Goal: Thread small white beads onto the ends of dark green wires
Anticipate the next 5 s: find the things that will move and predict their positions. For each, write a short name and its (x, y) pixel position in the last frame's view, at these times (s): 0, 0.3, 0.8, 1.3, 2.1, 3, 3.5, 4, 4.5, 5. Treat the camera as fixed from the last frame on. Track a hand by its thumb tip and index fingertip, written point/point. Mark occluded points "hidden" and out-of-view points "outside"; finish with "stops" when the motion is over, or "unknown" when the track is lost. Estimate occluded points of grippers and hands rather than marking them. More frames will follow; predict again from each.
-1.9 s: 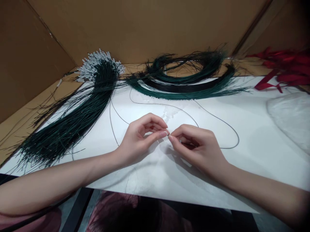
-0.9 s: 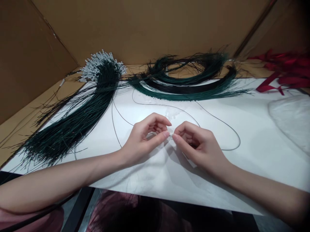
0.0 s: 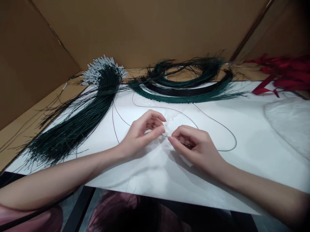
left hand: (165, 129)/(163, 123) (159, 122)/(161, 121) (160, 120)/(164, 123) (164, 141)/(161, 134) (165, 143)/(160, 129) (165, 147)/(162, 133) stops

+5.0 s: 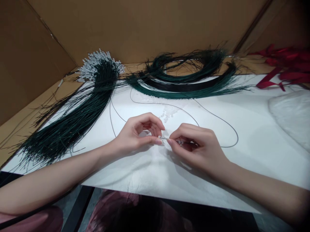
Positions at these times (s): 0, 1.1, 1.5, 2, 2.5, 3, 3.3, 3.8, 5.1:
left hand: (165, 145)/(162, 131) (167, 146)/(166, 134) (167, 145)/(166, 134) (167, 144)/(166, 136) (167, 144)/(167, 135) (164, 138)/(165, 126) (164, 138)/(165, 127) (166, 142)/(168, 131) (161, 118)/(159, 116)

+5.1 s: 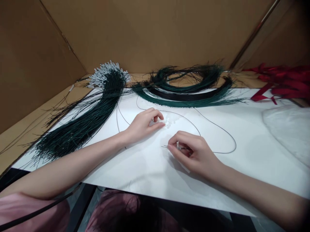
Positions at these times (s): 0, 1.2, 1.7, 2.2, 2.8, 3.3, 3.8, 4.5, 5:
left hand: (164, 124)/(162, 122) (167, 140)/(163, 130) (166, 139)/(165, 138) (168, 146)/(165, 135) (167, 149)/(166, 136) (169, 148)/(167, 136) (170, 149)/(167, 136) stops

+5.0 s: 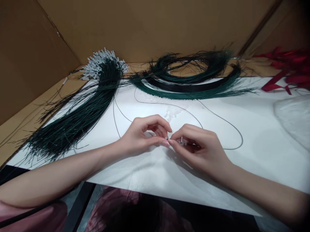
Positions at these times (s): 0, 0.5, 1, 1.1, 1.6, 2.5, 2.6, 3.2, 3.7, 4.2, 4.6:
thin dark green wire strands: (242, 140) (244, 140) (244, 140) (244, 140) (249, 140) (251, 140) (251, 141) (250, 139) (250, 139) (249, 139) (247, 139)
left hand: (172, 147)/(170, 133) (173, 147)/(172, 135) (170, 138)/(171, 134) (171, 139)/(172, 134) (165, 116)/(164, 114) (164, 133)/(163, 132) (166, 135)/(165, 133) (166, 137)/(165, 137) (167, 138)/(165, 136) (166, 143)/(167, 135) (168, 142)/(168, 138)
right hand: (174, 140)/(174, 147) (176, 140)/(177, 147) (176, 142)/(175, 142) (178, 143)/(173, 141) (173, 142)/(175, 149) (172, 143)/(169, 148) (173, 143)/(170, 149) (173, 142)/(172, 149) stops

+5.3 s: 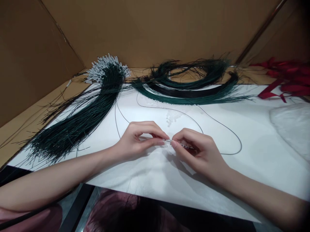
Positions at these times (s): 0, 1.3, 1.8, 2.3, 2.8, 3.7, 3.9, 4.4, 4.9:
left hand: (168, 144)/(170, 141) (167, 146)/(169, 133) (166, 147)/(168, 134) (167, 146)/(169, 133) (167, 146)/(169, 133) stops
right hand: (174, 143)/(174, 149) (173, 145)/(173, 152) (174, 147)/(172, 154) (173, 147)/(171, 154) (173, 147)/(171, 154) (172, 148)/(171, 155) (173, 148)/(171, 155) (173, 147)/(172, 154) (174, 148)/(174, 149)

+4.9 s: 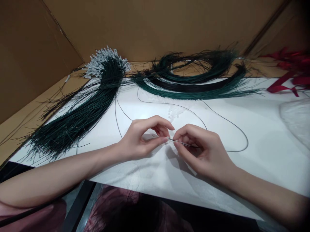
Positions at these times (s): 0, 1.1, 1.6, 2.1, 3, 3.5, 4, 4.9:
thin dark green wire strands: (248, 142) (246, 142) (248, 142) (249, 142) (253, 143) stops
left hand: (170, 142)/(174, 130) (170, 141)/(173, 130) (171, 142)/(173, 132) (171, 143)/(172, 132) (170, 122)/(171, 118) (171, 119)/(170, 119) (169, 113)/(166, 113) (167, 109)/(165, 111)
right hand: (176, 145)/(177, 146) (177, 143)/(177, 141) (178, 144)/(175, 142) (181, 146)/(176, 146) (176, 144)/(179, 150) stops

